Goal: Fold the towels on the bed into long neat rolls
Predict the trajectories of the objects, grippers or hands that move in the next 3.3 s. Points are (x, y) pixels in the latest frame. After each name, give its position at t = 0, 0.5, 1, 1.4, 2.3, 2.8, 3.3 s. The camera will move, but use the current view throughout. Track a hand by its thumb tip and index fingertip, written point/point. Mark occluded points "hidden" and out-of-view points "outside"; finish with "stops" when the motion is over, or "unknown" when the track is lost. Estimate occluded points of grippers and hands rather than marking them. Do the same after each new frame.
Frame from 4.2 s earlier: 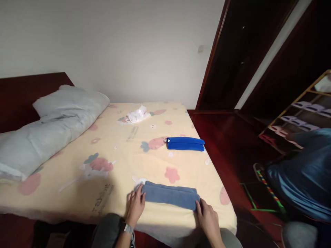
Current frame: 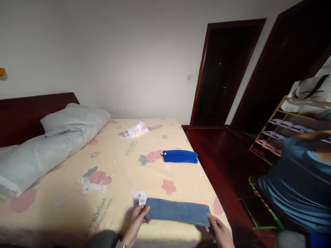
gray-blue towel with white lettering: (177, 211) (184, 156) (183, 159) (184, 159) (185, 162) (179, 160) (178, 159)
left hand: (150, 205)/(150, 209) (167, 153)/(167, 158) (167, 156)/(167, 160) (167, 157)/(167, 159) (167, 160)/(166, 162) (168, 159)/(166, 160) (168, 158)/(166, 158)
right hand: (207, 214)/(205, 217) (200, 156)/(201, 159) (200, 158)/(199, 162) (201, 158)/(200, 163) (202, 162)/(205, 159) (183, 166)/(177, 150) (181, 161)/(175, 151)

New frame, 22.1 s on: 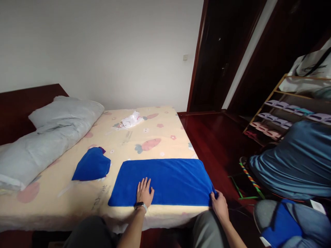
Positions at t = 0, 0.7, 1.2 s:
bright blue towel: (163, 181) (164, 181) (156, 182)
left hand: (151, 187)/(151, 178) (149, 189)/(150, 183) (179, 182)/(179, 183)
right hand: (212, 190)/(214, 189) (214, 190)/(217, 192) (177, 194)/(177, 193)

